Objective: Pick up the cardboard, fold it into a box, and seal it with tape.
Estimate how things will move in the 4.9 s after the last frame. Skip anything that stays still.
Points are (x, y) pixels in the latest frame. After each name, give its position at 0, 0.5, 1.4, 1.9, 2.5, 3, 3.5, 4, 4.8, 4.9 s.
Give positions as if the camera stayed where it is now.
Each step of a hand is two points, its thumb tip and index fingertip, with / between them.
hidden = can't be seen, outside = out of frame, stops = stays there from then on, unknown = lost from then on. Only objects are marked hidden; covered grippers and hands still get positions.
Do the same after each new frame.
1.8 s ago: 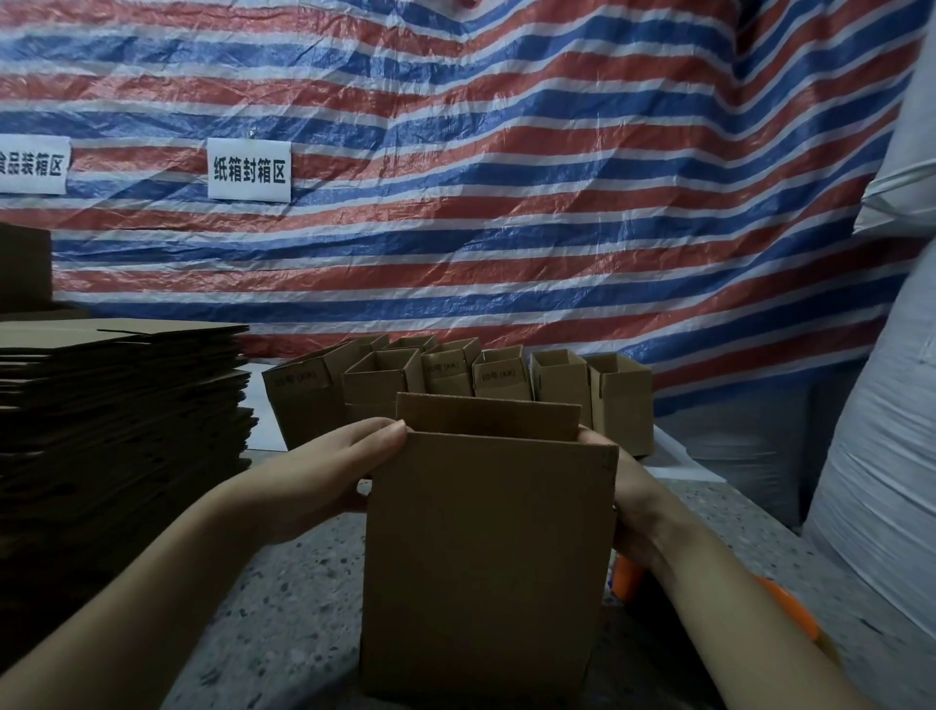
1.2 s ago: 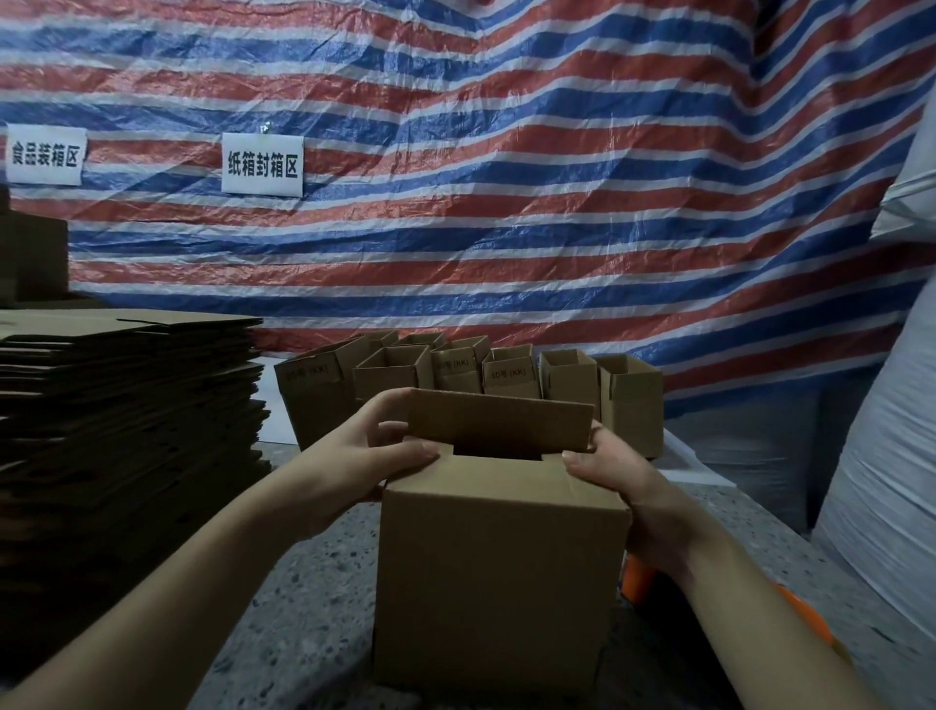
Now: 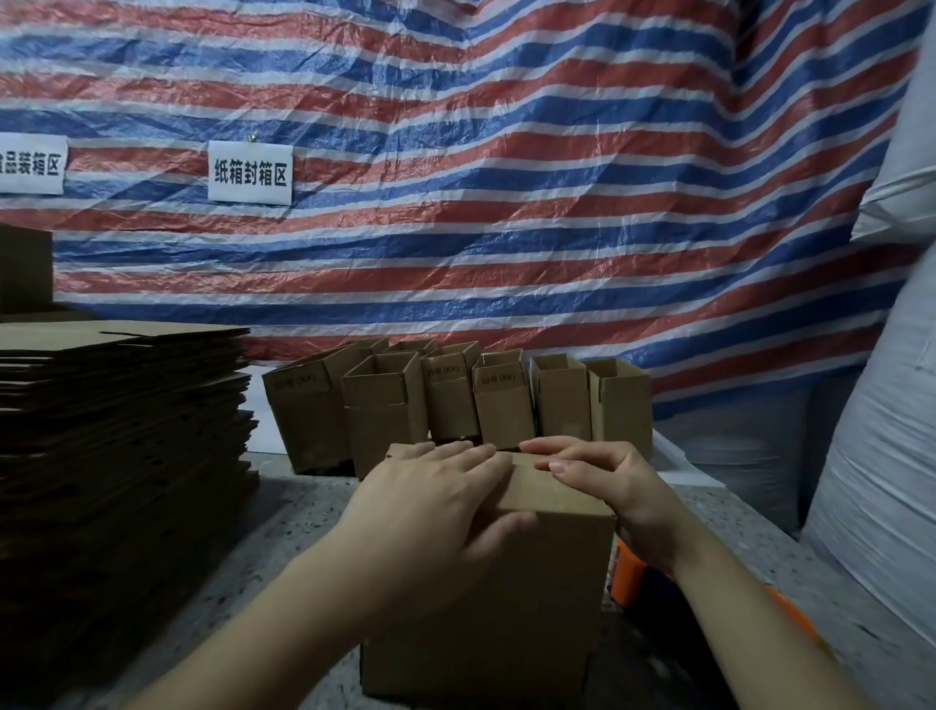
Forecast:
small brown cardboard box: (490, 583) (489, 590) (490, 594) (494, 590) (476, 602) (485, 592) (485, 576) (484, 556) (492, 553) (493, 554)
orange and blue tape dispenser: (665, 597) (665, 597) (705, 615) (721, 427) (452, 404) (414, 377) (461, 343) (464, 348) (525, 349) (525, 356)
left hand: (540, 509)/(527, 437) (537, 515)/(524, 449) (547, 518)/(513, 470) (547, 519)/(522, 460) (532, 477)/(469, 352) (539, 474)/(474, 356) (483, 411)/(478, 392) (384, 329)/(451, 392) (451, 382)/(471, 384) (441, 390)/(459, 396)
right hand: (550, 463)/(526, 470) (628, 473)/(642, 503) (648, 609)/(692, 620) (756, 370)/(707, 376) (627, 324)/(547, 350) (576, 304)/(517, 334) (546, 287)/(531, 336) (517, 313)/(507, 351) (511, 331)/(524, 360) (511, 338)/(528, 370)

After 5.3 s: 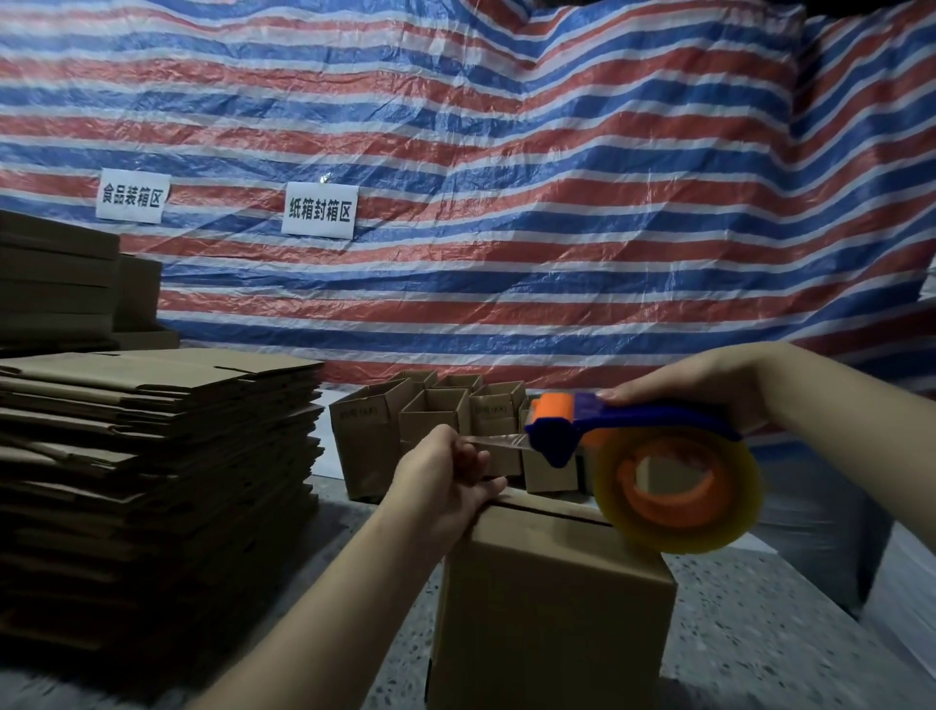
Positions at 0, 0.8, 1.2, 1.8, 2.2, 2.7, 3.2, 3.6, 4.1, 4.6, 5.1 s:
small brown cardboard box: (553, 608) (549, 611) (549, 611) (550, 612) (552, 607) (549, 618) (551, 619) (553, 618) (567, 637) (570, 633) (562, 644)
orange and blue tape dispenser: (655, 466) (621, 473) (618, 475) (618, 473) (616, 473) (615, 474) (623, 472) (708, 501) (723, 507) (800, 536) (810, 547)
left hand: (470, 449)/(470, 449) (449, 476)/(446, 502) (448, 460)/(449, 490) (463, 488)/(472, 532) (463, 489)/(469, 547) (480, 475)/(494, 454) (499, 506)/(496, 478) (500, 510)/(499, 488) (617, 566)/(554, 502) (612, 570)/(559, 477) (695, 611)/(621, 509)
right hand: (603, 411)/(613, 432) (541, 434)/(571, 449) (544, 433)/(573, 449) (536, 434)/(567, 448) (536, 436)/(569, 446) (534, 429)/(560, 437) (544, 436)/(575, 446) (626, 470)/(653, 475) (629, 469)/(654, 477) (700, 499)/(733, 517) (699, 496)/(733, 520)

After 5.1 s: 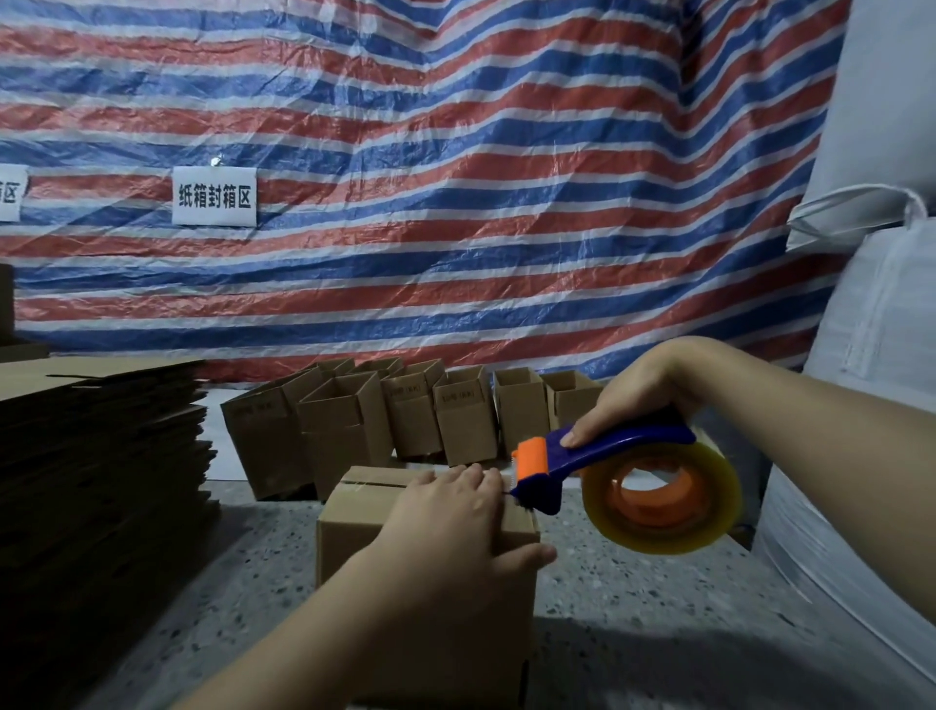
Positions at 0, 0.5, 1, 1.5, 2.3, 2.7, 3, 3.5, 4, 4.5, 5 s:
small brown cardboard box: (431, 608) (435, 614) (436, 616) (433, 619) (428, 616) (427, 602) (425, 589) (429, 541) (418, 508) (419, 564) (410, 561)
orange and blue tape dispenser: (641, 480) (682, 499) (693, 582) (654, 602) (667, 609) stops
left hand: (554, 554)/(504, 471) (555, 551)/(529, 477) (554, 548)/(525, 480) (556, 549)/(524, 479) (517, 544)/(525, 469) (552, 530)/(512, 427) (400, 405)/(375, 412) (358, 444)/(362, 505) (344, 440)/(359, 487) (372, 541)/(317, 486) (377, 610)/(329, 505)
right hand: (563, 448)/(604, 466) (601, 493)/(648, 487) (618, 565)/(675, 563) (592, 604)/(639, 604) (495, 483)/(509, 467) (545, 470)/(534, 477) (557, 469)/(558, 507) (522, 441)/(494, 500) (492, 506)/(509, 459) (488, 597)/(512, 514) (468, 540)/(503, 525)

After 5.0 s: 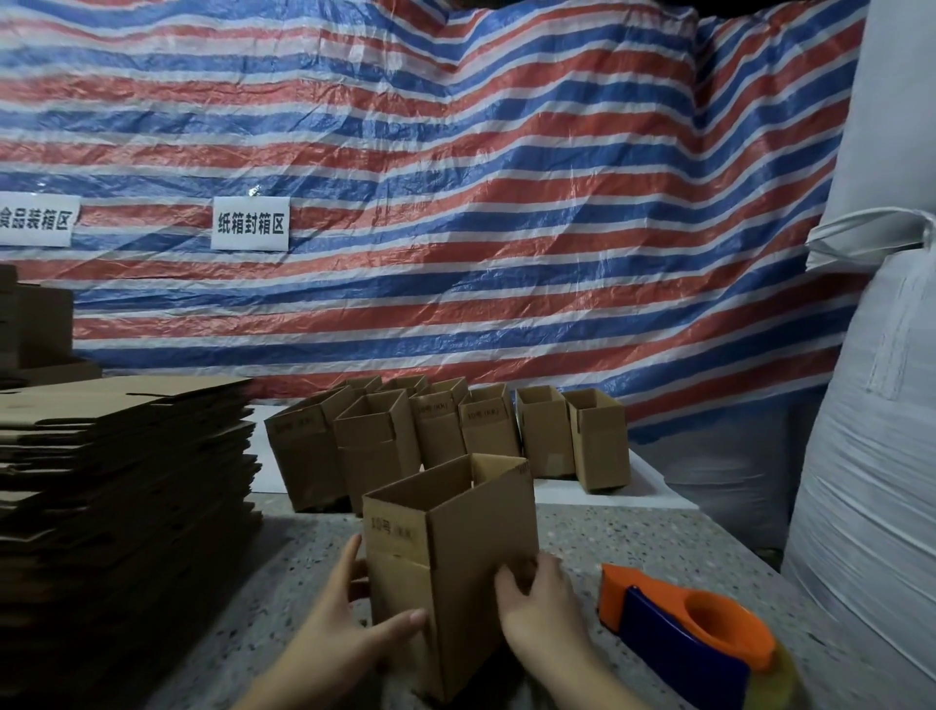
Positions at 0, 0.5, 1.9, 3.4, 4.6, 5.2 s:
small brown cardboard box: (450, 568) (454, 533) (431, 456) (425, 470) stops
left hand: (426, 610)/(373, 515) (444, 576)/(425, 524) (423, 473)/(408, 492) (369, 629)/(378, 647) (197, 395)/(153, 356) (149, 426)/(118, 430)
right hand: (501, 551)/(533, 538) (459, 551)/(472, 550) (444, 459)/(451, 456) (484, 580)/(460, 598) (477, 586)/(461, 620) (471, 590)/(454, 626)

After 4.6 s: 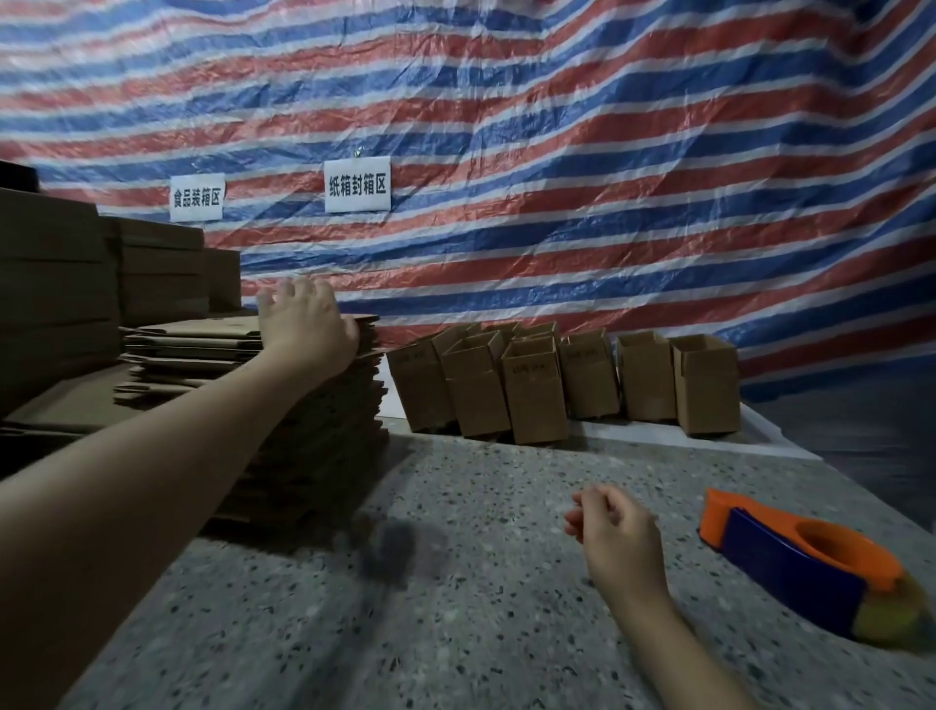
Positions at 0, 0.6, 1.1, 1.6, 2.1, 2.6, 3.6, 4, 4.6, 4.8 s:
small brown cardboard box: (241, 325) (256, 329) (284, 310) (443, 290) (548, 393) (578, 492) (566, 522) (575, 512) (580, 521) (580, 519)
left hand: (348, 316)/(314, 285) (314, 341)/(292, 344) (354, 290)/(333, 296) (444, 178)/(430, 191) (497, 265)/(495, 278) (502, 363)/(509, 375) (508, 377)/(517, 378) (488, 376)/(507, 351) (487, 388)/(503, 357) (497, 377)/(500, 355)
right hand: (583, 486)/(569, 511) (578, 490)/(563, 516) (578, 488)/(562, 515) (601, 474)/(582, 491) (771, 343)/(751, 343) (735, 355)/(714, 395) (697, 388)/(700, 405) (697, 378)/(635, 419) (709, 383)/(642, 418) (714, 388)/(642, 421)

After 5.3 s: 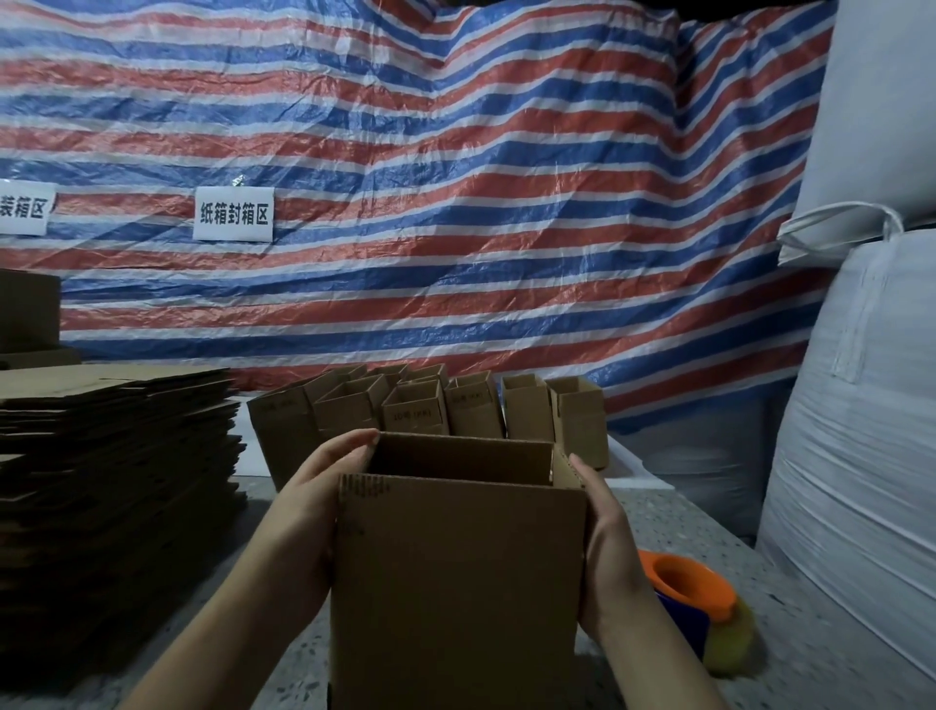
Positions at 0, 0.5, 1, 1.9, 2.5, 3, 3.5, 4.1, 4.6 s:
small brown cardboard box: (458, 574) (455, 581) (453, 573) (450, 572) (450, 574) (448, 577) (444, 575) (444, 588) (443, 599)
left hand: (370, 449)/(387, 438) (333, 443)/(405, 462) (369, 469)/(406, 490) (370, 471)/(402, 488) (396, 426)/(404, 452) (366, 440)/(402, 453) (374, 471)/(397, 484) (398, 495)/(358, 412) (399, 486)/(384, 481)
right hand: (580, 457)/(512, 476) (572, 458)/(505, 481) (578, 459)/(510, 480) (554, 459)/(534, 453) (530, 472)/(506, 456) (572, 475)/(519, 474) (538, 510)/(534, 448) (513, 511)/(546, 432) (513, 508)/(515, 493)

